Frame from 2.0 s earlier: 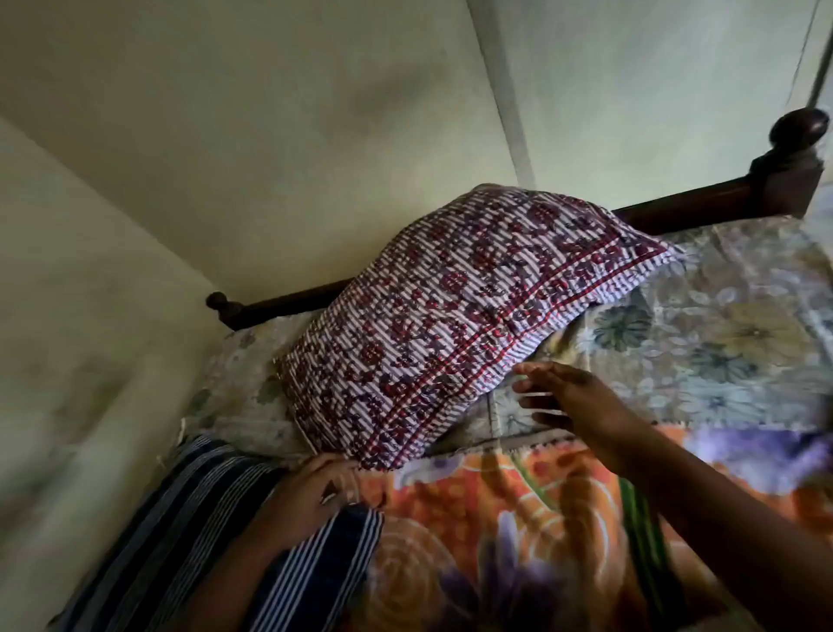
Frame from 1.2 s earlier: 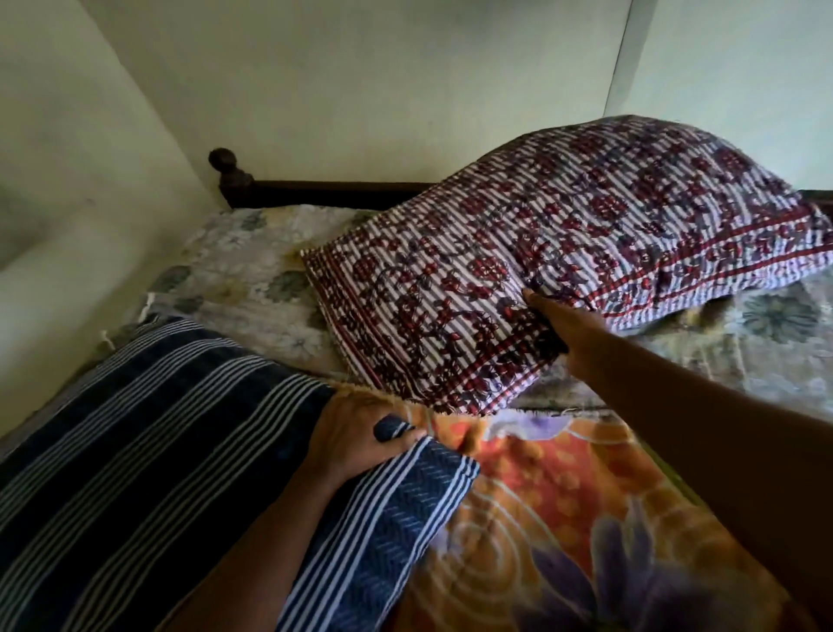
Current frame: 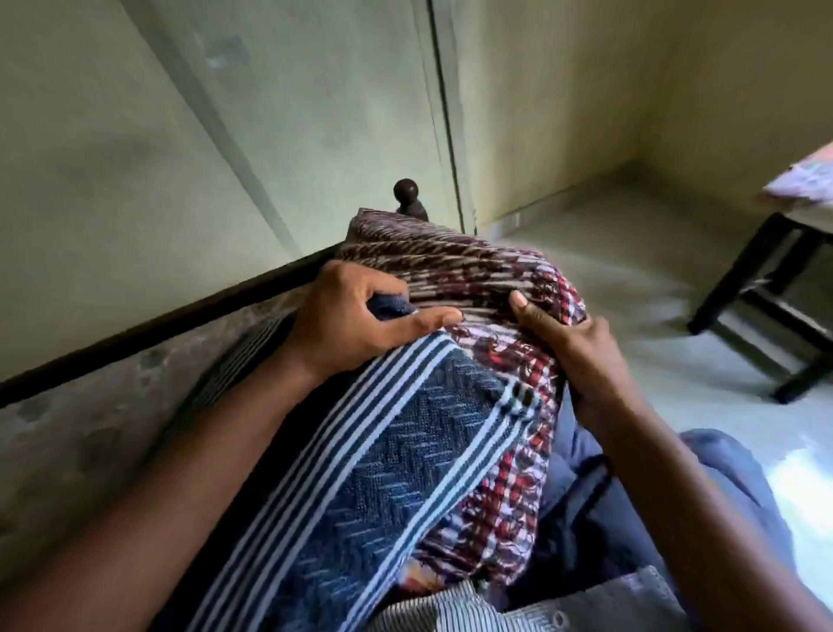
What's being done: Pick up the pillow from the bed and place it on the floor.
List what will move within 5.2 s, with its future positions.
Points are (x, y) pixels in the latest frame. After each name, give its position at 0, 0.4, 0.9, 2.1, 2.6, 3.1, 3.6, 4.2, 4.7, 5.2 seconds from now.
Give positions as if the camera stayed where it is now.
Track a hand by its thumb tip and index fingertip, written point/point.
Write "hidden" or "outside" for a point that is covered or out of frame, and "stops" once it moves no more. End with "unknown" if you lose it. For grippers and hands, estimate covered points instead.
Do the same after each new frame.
maroon and white patterned pillow: (488, 332) (642, 392) outside hidden hidden hidden outside stops
navy striped pillow: (345, 469) (621, 327) outside hidden hidden hidden hidden hidden hidden hidden
left hand: (452, 312)/(370, 334) (712, 270)/(625, 272) outside unknown
right hand: (508, 312)/(504, 318) (715, 296)/(695, 312) outside unknown

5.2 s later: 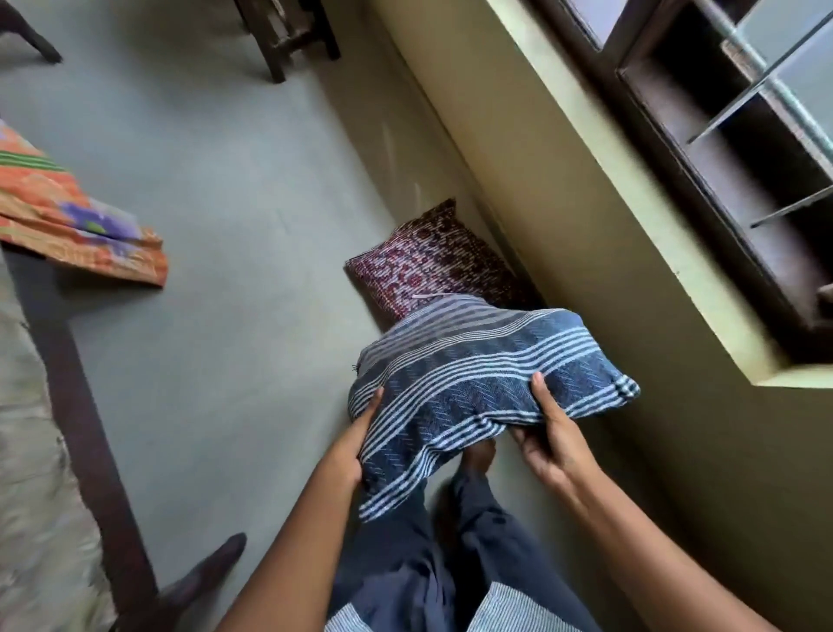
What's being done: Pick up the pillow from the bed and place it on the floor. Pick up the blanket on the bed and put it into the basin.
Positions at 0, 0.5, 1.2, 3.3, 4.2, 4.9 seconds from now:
navy striped pillow: (469, 378) (452, 314) (443, 308) (464, 219) stops
left hand: (392, 386)/(401, 413) (406, 288)/(408, 308) (454, 369)/(441, 362) (421, 364)/(414, 362) (102, 517)/(110, 509) outside
right hand: (528, 378)/(515, 371) (535, 267)/(519, 265) (522, 351)/(525, 353) (455, 352)/(440, 347) (220, 380)/(223, 381) outside

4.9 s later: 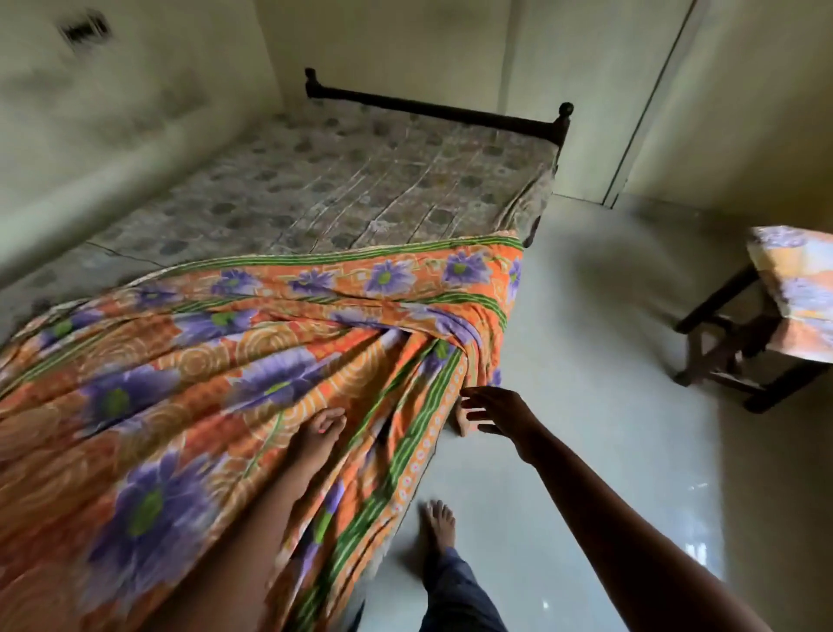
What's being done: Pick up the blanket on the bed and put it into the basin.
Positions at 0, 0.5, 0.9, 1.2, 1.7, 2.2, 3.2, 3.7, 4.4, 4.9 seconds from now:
orange blanket with purple flowers: (234, 417) (279, 375) (270, 397) (248, 420) (204, 507) (208, 525) (310, 584) (362, 631) outside outside
left hand: (341, 420)/(346, 413) (378, 307)/(372, 320) (366, 286)/(370, 302) (346, 294)/(341, 308) (434, 548)/(435, 539) (294, 503)/(288, 490) outside outside outside outside
right hand: (471, 383)/(460, 387) (445, 312)/(449, 304) (431, 292)/(431, 299) (447, 333)/(441, 328) (412, 479)/(408, 488) (467, 600)/(462, 611) outside outside outside outside

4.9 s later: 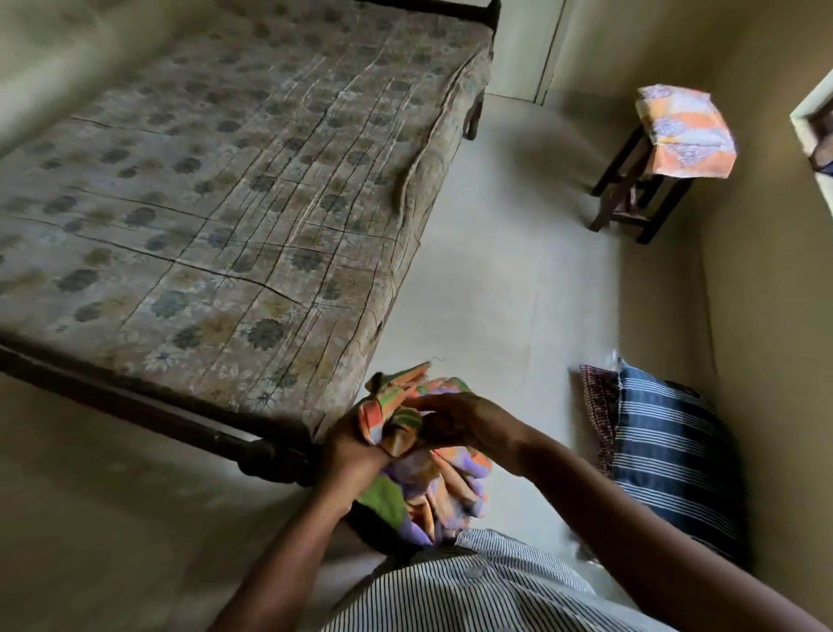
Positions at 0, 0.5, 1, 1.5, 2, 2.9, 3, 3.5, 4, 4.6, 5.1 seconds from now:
orange blanket with purple flowers: (419, 456) (237, 576) outside outside outside outside outside outside outside outside outside
left hand: (415, 431)/(393, 417) outside/(90, 609) outside outside outside unknown
right hand: (427, 400)/(400, 406) (230, 581)/(121, 523) outside outside outside unknown

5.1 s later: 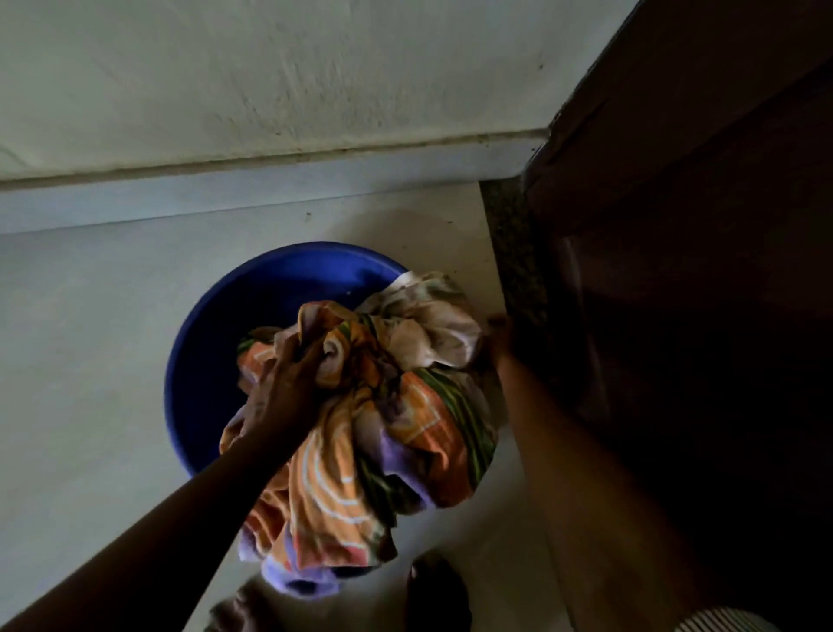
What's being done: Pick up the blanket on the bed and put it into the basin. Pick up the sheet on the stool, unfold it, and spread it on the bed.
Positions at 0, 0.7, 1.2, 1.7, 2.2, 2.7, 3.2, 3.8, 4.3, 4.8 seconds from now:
orange blanket with purple flowers: (364, 424) (356, 413) (350, 405) (337, 395) (360, 395) (360, 395) hidden hidden hidden hidden

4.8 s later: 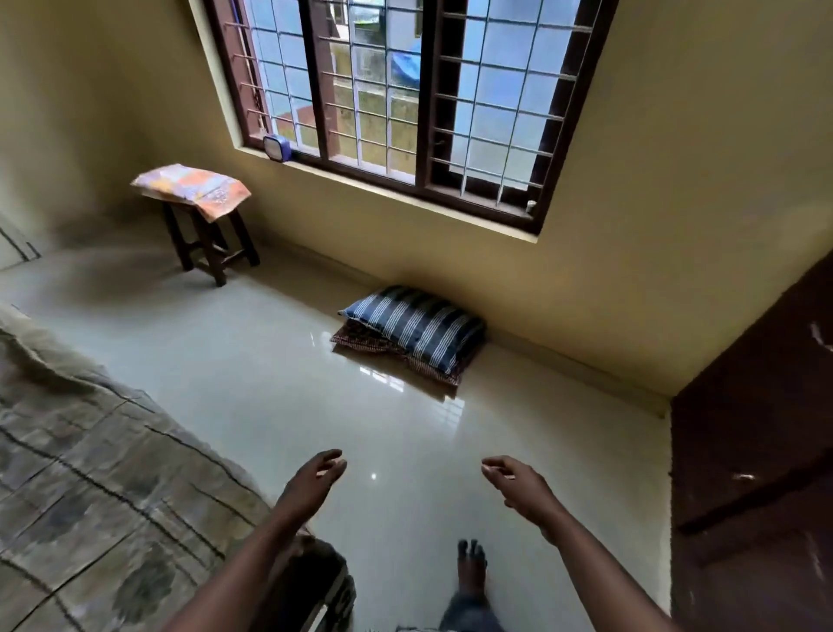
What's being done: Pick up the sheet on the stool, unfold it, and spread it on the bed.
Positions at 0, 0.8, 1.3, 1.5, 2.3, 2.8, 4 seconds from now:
folded orange and white patterned sheet: (191, 188) (191, 188) (191, 188) (191, 188) (191, 188) (191, 187) (71, 148)
left hand: (343, 451)/(345, 444) (240, 380)/(236, 387) (183, 256)/(183, 262) (178, 223)/(178, 230) (138, 164)/(139, 173) (141, 178)/(141, 186) (64, 133)/(64, 136)
right hand: (483, 458)/(479, 456) (310, 297)/(310, 303) (250, 225)/(251, 230) (241, 203)/(242, 209) (181, 161)/(178, 163) (175, 185)/(171, 194) (88, 129)/(87, 120)

